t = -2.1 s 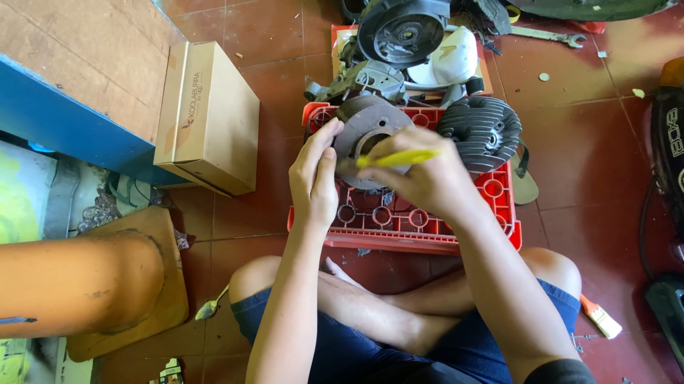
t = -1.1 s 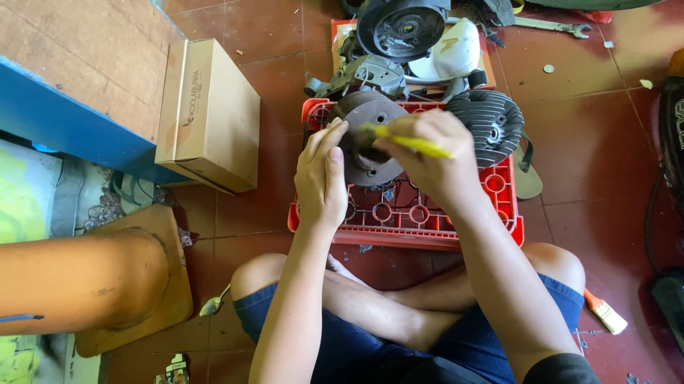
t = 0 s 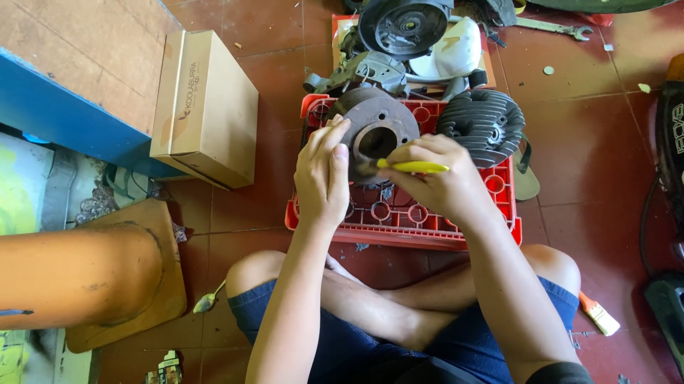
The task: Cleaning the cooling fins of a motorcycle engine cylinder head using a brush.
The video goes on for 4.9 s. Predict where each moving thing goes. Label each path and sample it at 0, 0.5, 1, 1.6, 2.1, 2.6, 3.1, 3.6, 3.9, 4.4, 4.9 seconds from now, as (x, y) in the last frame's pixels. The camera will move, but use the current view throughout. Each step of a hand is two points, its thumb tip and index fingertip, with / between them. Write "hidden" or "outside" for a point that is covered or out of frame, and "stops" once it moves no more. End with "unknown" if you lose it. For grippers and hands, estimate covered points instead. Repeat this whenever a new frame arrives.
yellow-handled paintbrush: (402, 166) (427, 149) (391, 155) (392, 147) (386, 153) (402, 150) (399, 144) (404, 144) (399, 152) (395, 149) (415, 178)
left hand: (341, 146)/(352, 120) (355, 152)/(353, 125) (349, 150)/(352, 127) (347, 150)/(352, 131) (346, 154)/(347, 131) (347, 155)/(348, 132) (346, 149)/(349, 130) (352, 151)/(355, 129) (355, 154)/(342, 114) (354, 157)/(338, 107) (367, 144)/(341, 99)
right hand: (385, 170)/(389, 164) (408, 153)/(413, 143) (387, 163)/(381, 153) (386, 154)/(377, 143) (387, 166)/(374, 150) (394, 165)/(389, 148) (388, 155)/(384, 146) (393, 149)/(385, 138) (392, 161)/(386, 150) (383, 157)/(379, 143) (404, 182)/(395, 177)

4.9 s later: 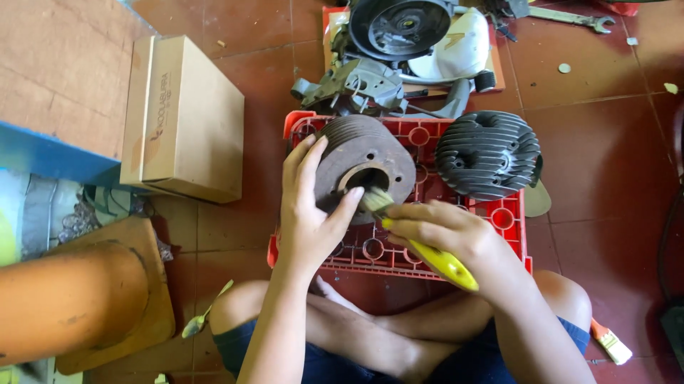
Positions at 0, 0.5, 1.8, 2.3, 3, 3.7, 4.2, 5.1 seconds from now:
yellow-handled paintbrush: (415, 237) (465, 237) (437, 187) (433, 188) (449, 241) (414, 270) (434, 259) (398, 307)
rusty brown finned engine cylinder: (362, 169) (363, 170) (365, 182) (372, 186) (375, 179) (374, 182) (372, 181) (375, 176)
left hand: (358, 187)/(325, 137) (350, 171)/(326, 130) (356, 160)/(373, 127) (343, 172)/(359, 147) (352, 200)/(353, 177) (346, 176)/(371, 162) (356, 187)/(365, 170) (344, 197)/(358, 179)
right hand: (402, 240)/(391, 235) (436, 237)/(433, 229) (400, 182)/(411, 167) (405, 185)/(406, 175) (422, 235)/(415, 226) (387, 254)/(387, 252) (396, 264)/(403, 247) (373, 289)/(370, 285)

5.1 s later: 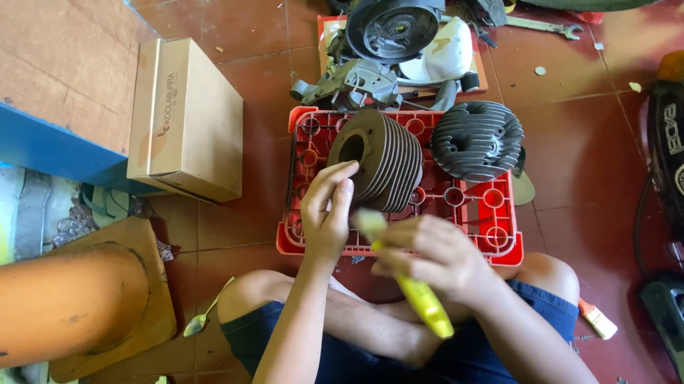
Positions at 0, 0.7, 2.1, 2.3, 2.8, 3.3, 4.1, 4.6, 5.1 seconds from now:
yellow-handled paintbrush: (402, 273) (407, 259) (447, 209) (441, 216) (424, 243) (430, 240) (428, 253) (451, 230) (468, 197)
rusty brown finned engine cylinder: (375, 161) (380, 163) (380, 168) (382, 168) (377, 167) (375, 168) (384, 167) (383, 174) (387, 173)
left hand: (347, 180)/(359, 165) (371, 189)/(365, 163) (388, 195)/(367, 155) (384, 203)/(363, 161) (369, 209)/(360, 173) (380, 202)/(365, 168) (379, 211)/(368, 173) (388, 204)/(369, 171) (386, 193)/(372, 167)
right hand: (378, 259)/(375, 254) (384, 248)/(385, 244) (419, 204)/(422, 194) (411, 214)/(414, 206) (401, 240)/(396, 231) (403, 232)/(403, 225) (405, 247)/(402, 239) (424, 224)/(422, 216) (437, 193)/(440, 184)

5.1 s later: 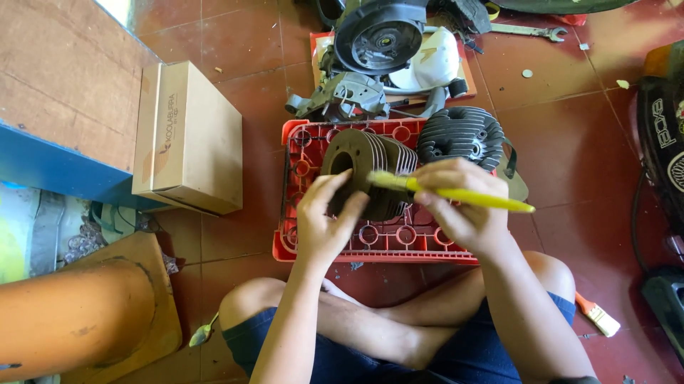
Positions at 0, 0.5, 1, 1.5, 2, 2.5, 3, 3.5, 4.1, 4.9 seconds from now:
yellow-handled paintbrush: (445, 192) (445, 173) (435, 171) (428, 172) (433, 189) (435, 190) (442, 195) (447, 181) (415, 213) (420, 223)
left hand: (369, 193)/(356, 170) (352, 134)/(385, 126) (352, 133)/(380, 128) (359, 134)/(380, 127) (355, 142)/(362, 124) (350, 146)/(356, 126) (349, 146)/(357, 125) (350, 146)/(357, 126) (348, 144)/(355, 126) (341, 143)/(349, 125)
right hand: (415, 190)/(417, 182) (414, 175)/(417, 164) (408, 173)/(409, 162) (405, 174)/(403, 164) (403, 191)/(403, 180) (405, 195)/(407, 187) (410, 200)/(410, 188) (418, 183)/(417, 172) (394, 200)/(395, 198) (404, 202)/(398, 204)

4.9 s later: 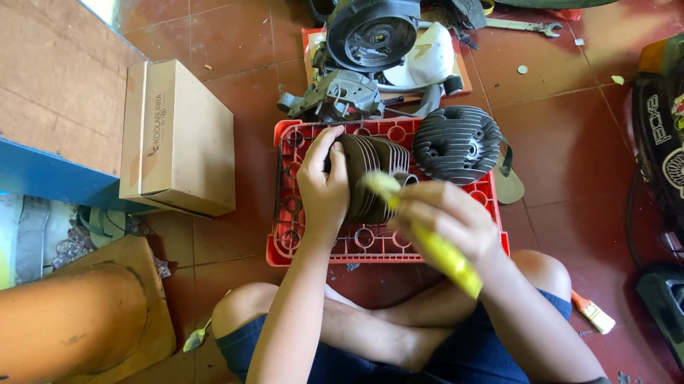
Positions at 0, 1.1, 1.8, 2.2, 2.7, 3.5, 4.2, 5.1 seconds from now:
yellow-handled paintbrush: (419, 230) (415, 261) (401, 260) (419, 246) (415, 233) (405, 252) (411, 257) (411, 254)
left hand: (336, 146)/(344, 127) (338, 144)/(345, 128) (340, 145)/(345, 127) (340, 147)/(345, 127) (349, 155)/(349, 128) stops
right hand: (403, 209)/(396, 212) (396, 234)/(404, 250) (389, 231)/(394, 248) (403, 220)/(410, 234) (392, 228)/(395, 213) (384, 245)/(385, 243) stops

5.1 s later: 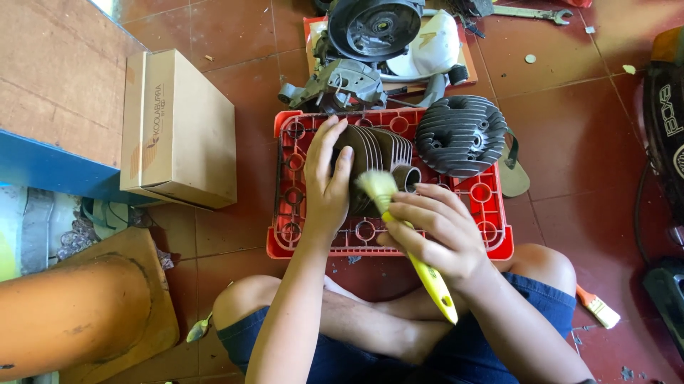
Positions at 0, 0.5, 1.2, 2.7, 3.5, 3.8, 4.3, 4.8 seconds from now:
yellow-handled paintbrush: (409, 244) (351, 175) (392, 134) (429, 138) (417, 105) (423, 95) (415, 97) (415, 104)
rusty brown finned engine cylinder: (372, 171) (365, 177) (370, 170) (370, 174) (347, 171) (350, 172) stops
left hand: (348, 148)/(348, 119) (321, 155)/(342, 126) (349, 156)/(344, 126) (379, 145)/(359, 116) (330, 155)/(325, 115) (336, 166)/(338, 122) (331, 154)/(331, 114) (331, 140)/(334, 121)
right hand: (381, 233)/(384, 231) (354, 179)/(350, 155) (362, 149)/(369, 128) (398, 144)/(403, 137) (386, 107)/(388, 101) (398, 102)/(403, 97) (393, 107)/(388, 102) (393, 116)/(390, 113)

